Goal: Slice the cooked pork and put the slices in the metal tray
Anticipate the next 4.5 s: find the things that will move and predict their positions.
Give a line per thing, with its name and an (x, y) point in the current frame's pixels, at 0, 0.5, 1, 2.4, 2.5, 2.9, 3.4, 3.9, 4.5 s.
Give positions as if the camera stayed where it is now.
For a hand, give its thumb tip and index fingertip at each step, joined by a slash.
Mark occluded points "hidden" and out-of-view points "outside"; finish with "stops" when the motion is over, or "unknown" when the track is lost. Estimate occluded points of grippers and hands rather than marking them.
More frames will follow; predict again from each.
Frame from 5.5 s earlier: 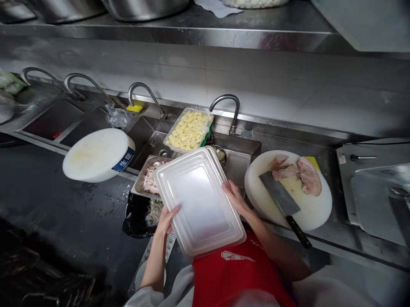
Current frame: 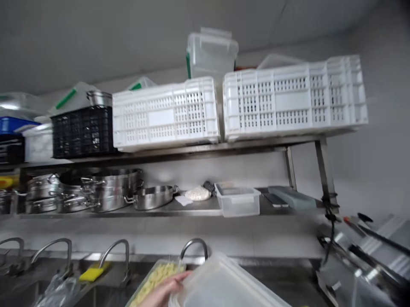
clear plastic container: (238, 201) (238, 201) (240, 186) (239, 187) (241, 187) (244, 186) stops
stack of translucent plastic lids: (224, 286) hidden hidden (245, 210) (248, 209) stops
small piece of cooked pork: hidden hidden hidden outside outside outside outside outside (265, 306)
left hand: (182, 280)/(191, 271) (224, 211)/(222, 197) (230, 185)/(221, 184) (233, 202)/(227, 180) (234, 200)/(225, 178) (235, 198)/(226, 191) (228, 210)/(222, 203) outside (271, 304)/(265, 298)

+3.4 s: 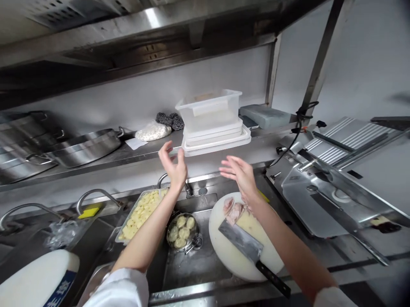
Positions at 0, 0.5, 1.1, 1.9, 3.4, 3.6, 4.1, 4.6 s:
cleaver with black handle: (244, 244) (243, 241) (274, 266) (241, 229) stops
small piece of cooked pork: (229, 206) (229, 206) (227, 201) (229, 235) (215, 228) (220, 231) (227, 240) hidden
left hand: (181, 151)/(173, 143) (206, 217)/(207, 218) (232, 200)/(228, 197) (232, 235)/(230, 230) (213, 230)/(207, 229) (220, 232)/(215, 234) (232, 239)/(227, 236) unknown
right hand: (229, 160)/(227, 163) (265, 274)/(259, 262) outside/(304, 296) (258, 242)/(259, 244) (251, 241)/(254, 241) (253, 239)/(256, 239) (254, 236)/(255, 234) (254, 236)/(254, 234)

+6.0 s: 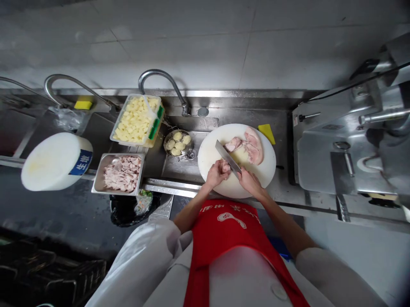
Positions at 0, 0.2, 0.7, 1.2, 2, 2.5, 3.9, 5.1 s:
cleaver with black handle: (228, 159) (228, 160) (228, 159) (227, 170) (229, 170) (228, 169) (226, 170) (225, 163)
small piece of cooked pork: (224, 167) (221, 165) (220, 168) (218, 170) (215, 170) stops
left hand: (227, 173)/(223, 163) (224, 169)/(217, 158) (218, 173)/(218, 167) (221, 172)/(216, 166) (222, 174)/(217, 165) (220, 166)/(219, 165) stops
right hand: (238, 174)/(240, 169) (238, 174)/(240, 168) (238, 174)/(239, 171) (240, 187)/(241, 188) (240, 186)/(241, 186) (240, 186)/(240, 183) (246, 192)/(241, 183) (240, 186)/(236, 181)

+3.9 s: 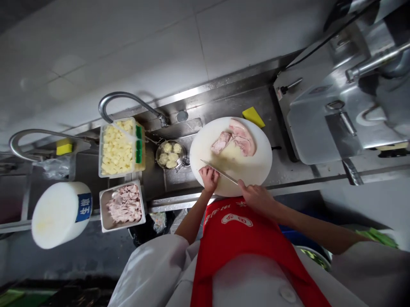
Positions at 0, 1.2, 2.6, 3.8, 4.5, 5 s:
cleaver with black handle: (221, 173) (218, 167) (220, 169) (213, 165) (218, 168) (221, 171)
right hand: (248, 191)/(241, 182) (240, 186)/(235, 181) (242, 188)/(235, 183) (236, 185)/(231, 178) (241, 191)/(236, 186) (240, 189)/(235, 185)

